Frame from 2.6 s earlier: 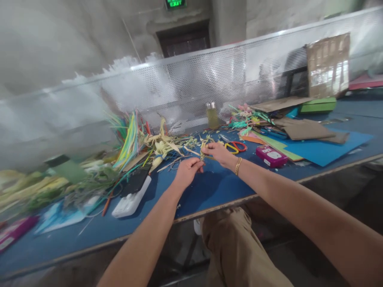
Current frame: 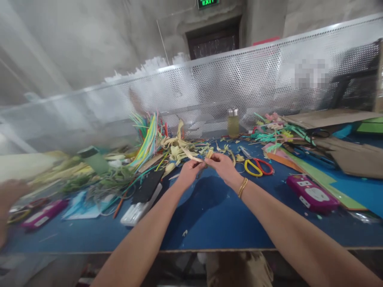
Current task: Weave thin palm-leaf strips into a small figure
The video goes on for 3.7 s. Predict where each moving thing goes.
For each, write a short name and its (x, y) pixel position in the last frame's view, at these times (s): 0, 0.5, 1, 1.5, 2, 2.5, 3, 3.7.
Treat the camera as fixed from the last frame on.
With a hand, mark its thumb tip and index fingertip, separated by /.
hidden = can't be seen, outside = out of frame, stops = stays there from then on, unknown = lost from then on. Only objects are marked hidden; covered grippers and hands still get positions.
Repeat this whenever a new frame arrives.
left hand: (207, 164)/(207, 166) (201, 159)/(200, 161) (194, 154)/(202, 158) (202, 160)/(202, 159) (208, 169)/(206, 158) (204, 161)/(207, 163) (205, 163)/(206, 159) (202, 162)/(203, 158)
right hand: (205, 160)/(207, 162) (209, 153)/(210, 158) (206, 161)/(205, 160) (210, 159)/(208, 156) (207, 154)/(209, 157) (207, 156)/(209, 162) (212, 151)/(216, 159) (204, 164)/(209, 171)

